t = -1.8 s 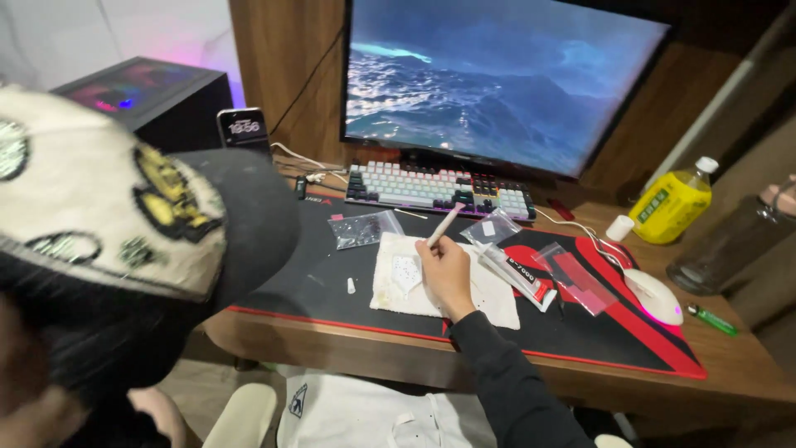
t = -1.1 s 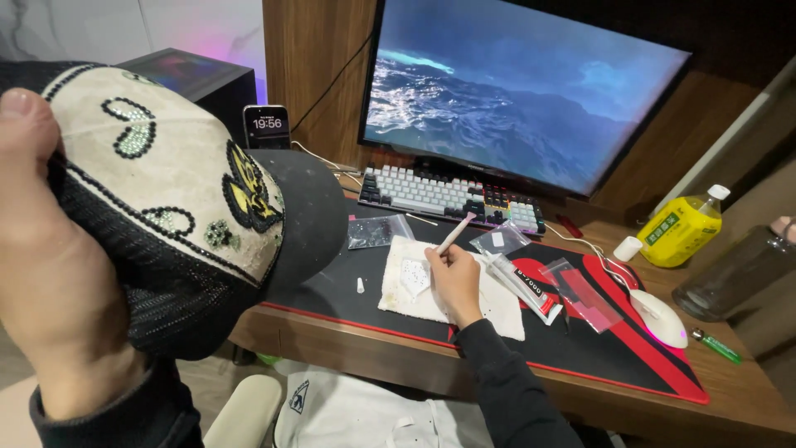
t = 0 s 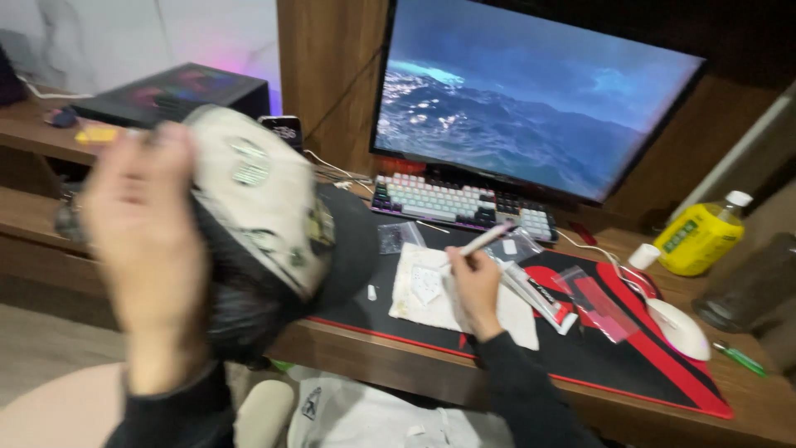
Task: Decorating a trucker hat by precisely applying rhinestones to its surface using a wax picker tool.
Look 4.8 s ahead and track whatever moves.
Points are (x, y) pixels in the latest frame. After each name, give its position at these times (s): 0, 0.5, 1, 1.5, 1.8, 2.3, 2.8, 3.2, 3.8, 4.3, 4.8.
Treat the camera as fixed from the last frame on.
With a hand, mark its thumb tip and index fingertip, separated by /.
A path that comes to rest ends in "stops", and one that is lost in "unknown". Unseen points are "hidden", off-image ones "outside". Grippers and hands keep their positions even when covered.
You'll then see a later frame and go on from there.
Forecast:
black and cream trucker hat: (261, 230) (484, 324) (512, 345) (513, 345) stops
white wax picker pen with pink end: (476, 245) (726, 306) (735, 344) (735, 359) (733, 363) (739, 371) (735, 375) (732, 384) (737, 362) stops
left hand: (174, 131)/(176, 184) (476, 255)/(461, 280) (511, 311)/(484, 327) (511, 310)/(477, 332) (512, 310)/(478, 332) (513, 311)/(471, 333) (515, 311)/(475, 336) (515, 311)/(475, 335) (522, 325)/(485, 342) (525, 329)/(488, 346) (522, 323)/(482, 342)
right hand: (453, 248)/(452, 258) (622, 295)/(608, 309) (595, 324)/(585, 331) (593, 331)/(584, 337) (588, 333)/(584, 339) (596, 336)/(594, 340) (590, 339)/(587, 345) (591, 342)/(587, 343) (602, 340)/(595, 347) (615, 342)/(603, 344) (602, 337)/(596, 342)

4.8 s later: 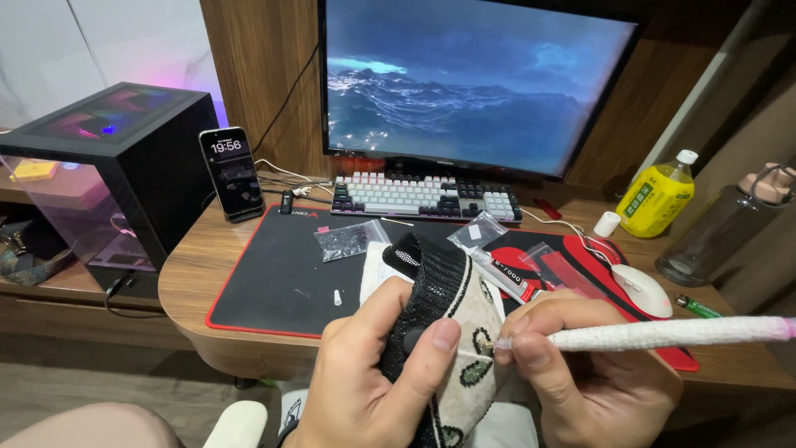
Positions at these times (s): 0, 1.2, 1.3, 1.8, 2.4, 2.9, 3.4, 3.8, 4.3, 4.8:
black and cream trucker hat: (449, 351) (451, 351) (450, 355) (433, 349) (429, 339) (155, 224) (158, 224) (162, 225) (171, 225) (170, 225)
white wax picker pen with pink end: (649, 335) (653, 313) (630, 309) (565, 277) (564, 263) (467, 252) (443, 251) (428, 256) stops
left hand: (450, 326)/(415, 350) (437, 298)/(448, 301) (460, 322)/(455, 303) (460, 304)/(444, 296) (438, 289)/(423, 268) (100, 279)/(65, 214) unknown
right hand: (526, 330)/(525, 335) (549, 325)/(540, 323) (535, 322)/(524, 316) (509, 291)/(499, 287) (513, 278)/(502, 278) (434, 263)/(434, 264) (418, 259)/(416, 260) (405, 265)/(402, 267) stops

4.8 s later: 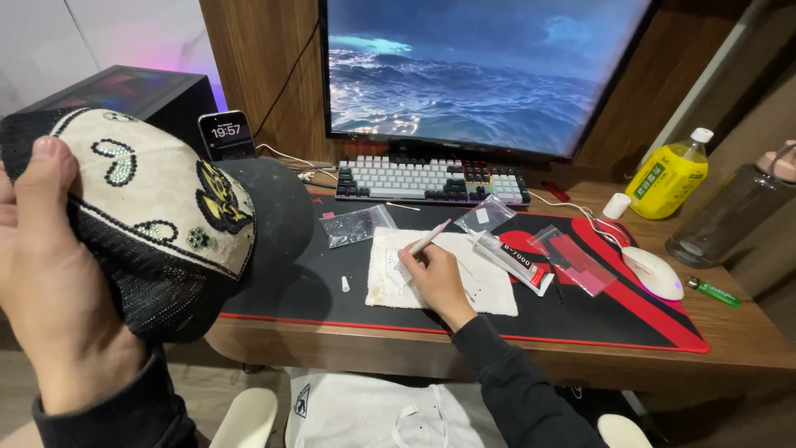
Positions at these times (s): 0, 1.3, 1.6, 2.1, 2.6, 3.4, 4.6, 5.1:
black and cream trucker hat: (159, 214) (303, 247) (396, 291) (276, 238) (364, 276) (201, 238) stops
white wax picker pen with pink end: (425, 240) (491, 222) (519, 228) (513, 235) (559, 247) (435, 231) (420, 231) (414, 235)
left hand: (45, 146)/(58, 141) (271, 179)/(278, 184) (383, 220)/(368, 244) (250, 174)/(252, 192) (340, 203)/(339, 214) (123, 154)/(130, 166) (143, 157)/(145, 172) (142, 157)/(145, 173)
right hand: (401, 252)/(400, 256) (477, 215)/(468, 232) (515, 220)/(505, 237) (519, 221)/(512, 243) (568, 230)/(563, 262) (412, 243)/(406, 250) (400, 245)/(400, 251) (390, 251)/(390, 256)

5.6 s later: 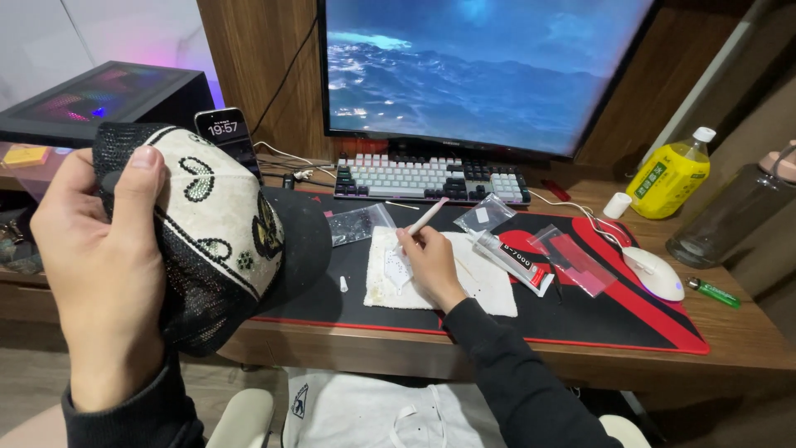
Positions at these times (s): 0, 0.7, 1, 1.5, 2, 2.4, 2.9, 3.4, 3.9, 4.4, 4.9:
black and cream trucker hat: (209, 236) (212, 236) (211, 236) (212, 236) (216, 236) (311, 257) (464, 336) (477, 336) stops
white wax picker pen with pink end: (423, 220) (432, 217) (427, 219) (424, 220) (430, 218) (496, 206) (644, 260) (677, 303) (686, 318) (704, 323) (696, 327)
left hand: (143, 153)/(148, 165) (149, 153)/(151, 171) (149, 153)/(151, 169) (149, 153)/(150, 169) (155, 154)/(157, 169) (293, 185)/(289, 203) (451, 281)/(449, 282) (473, 301)/(470, 299) (472, 300)/(473, 297) (466, 296)/(471, 283) (466, 297)/(473, 280)
right hand: (400, 230)/(398, 237) (412, 226)/(411, 242) (408, 231)/(413, 250) (406, 233)/(412, 252) (410, 231)/(411, 247) (474, 207)/(466, 226) (560, 274)/(542, 282) (553, 299)/(546, 310) (550, 306)/(543, 319) (561, 307)/(552, 323) (555, 310)/(545, 324)

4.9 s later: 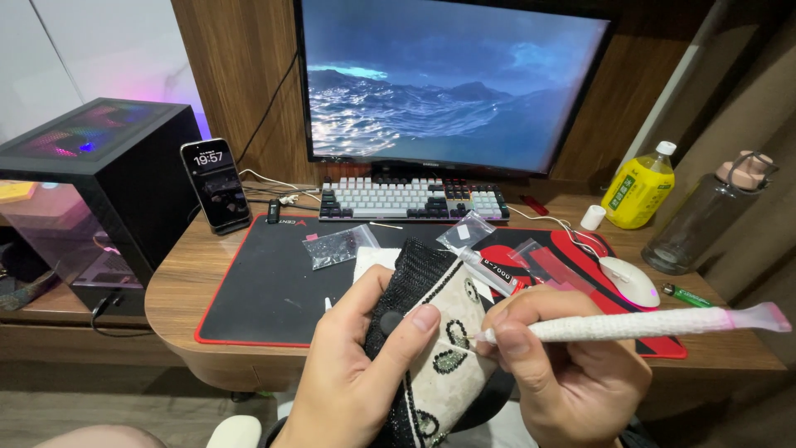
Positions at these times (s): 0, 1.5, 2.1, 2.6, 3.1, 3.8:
black and cream trucker hat: (439, 345) (438, 344) (438, 344) (436, 345) (435, 345) (210, 282)
white wax picker pen with pink end: (629, 326) (632, 348) (638, 347) (624, 336) (635, 321) (420, 242)
left hand: (428, 309)/(437, 293) (429, 309)/(436, 296) (428, 306)/(436, 297) (428, 304)/(434, 299) (425, 301)/(433, 292) (184, 213)/(183, 227)
right hand: (507, 317)/(502, 331) (494, 325)/(495, 339) (503, 325)/(504, 336) (499, 320)/(497, 335) (517, 314)/(511, 324) (397, 251)/(398, 256)

